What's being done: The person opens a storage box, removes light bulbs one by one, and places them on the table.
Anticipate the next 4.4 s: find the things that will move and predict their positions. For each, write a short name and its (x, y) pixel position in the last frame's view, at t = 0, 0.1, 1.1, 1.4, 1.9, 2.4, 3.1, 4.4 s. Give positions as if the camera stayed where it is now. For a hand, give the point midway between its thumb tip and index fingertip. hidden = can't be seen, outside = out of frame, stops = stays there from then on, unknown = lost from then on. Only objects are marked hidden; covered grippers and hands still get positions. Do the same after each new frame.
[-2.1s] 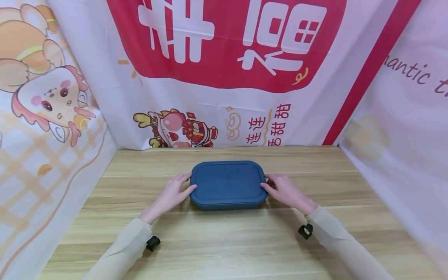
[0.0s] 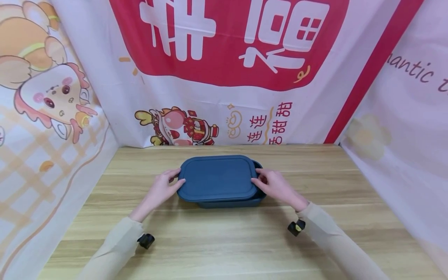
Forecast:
dark blue box lid: (217, 178) (216, 178) (186, 180) (179, 182) (164, 183) (149, 185) (138, 186) (132, 195)
left hand: (180, 173) (179, 173) (149, 174) (141, 176) (124, 177) (109, 180) (97, 180) (93, 188)
right hand: (249, 176) (248, 176) (221, 184) (214, 185) (199, 187) (185, 188) (175, 188) (167, 203)

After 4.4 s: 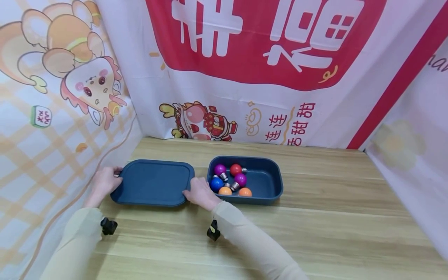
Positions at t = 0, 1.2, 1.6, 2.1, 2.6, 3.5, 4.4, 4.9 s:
left hand: (120, 173) (122, 181) (122, 182) (125, 179) (141, 170) (188, 170) (207, 178) (209, 179)
right hand: (184, 193) (184, 199) (184, 200) (182, 195) (180, 189) (199, 178) (234, 180) (242, 180)

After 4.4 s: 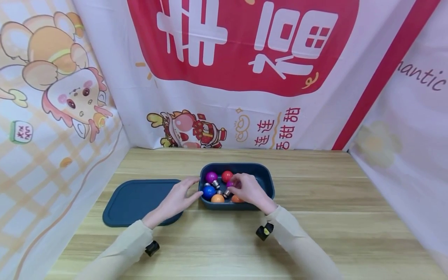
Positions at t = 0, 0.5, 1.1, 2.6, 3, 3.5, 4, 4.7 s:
orange light bulb: (237, 199) (237, 199) (237, 199) (245, 193) (248, 190) (256, 182) (267, 177) (283, 175)
right hand: (225, 185) (233, 185) (234, 196) (243, 191) (246, 188) (255, 182) (266, 177) (282, 174)

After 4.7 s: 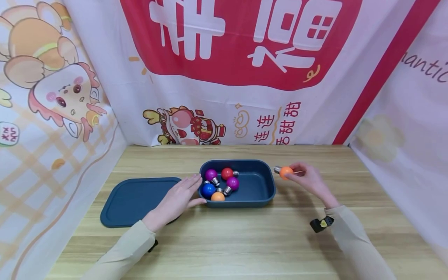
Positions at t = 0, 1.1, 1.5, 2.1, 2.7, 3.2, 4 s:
orange light bulb: (284, 172) (294, 175) stops
right hand: (283, 172) (293, 174) (293, 176) stops

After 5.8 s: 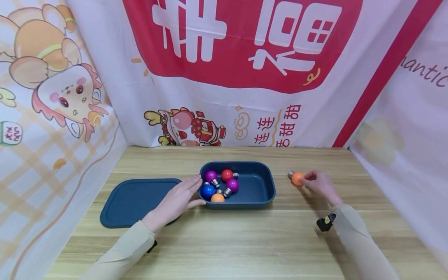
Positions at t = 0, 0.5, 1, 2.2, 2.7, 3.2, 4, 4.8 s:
right hand: (298, 180) (297, 178) (299, 182) (303, 181) (304, 181) (305, 179) (299, 168) (269, 166)

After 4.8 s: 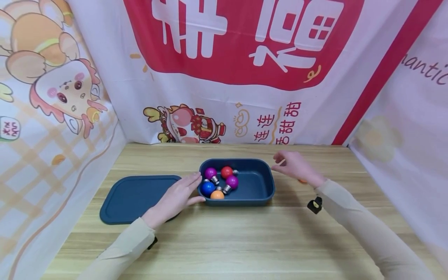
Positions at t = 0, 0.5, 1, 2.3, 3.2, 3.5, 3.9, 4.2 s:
purple light bulb: (231, 182) (231, 182) (231, 182) (233, 188) (240, 181) (250, 173) (264, 165) (276, 163)
right hand: (269, 164) (251, 168) (238, 173) (228, 185) (238, 180) (247, 173) (260, 165) (271, 163)

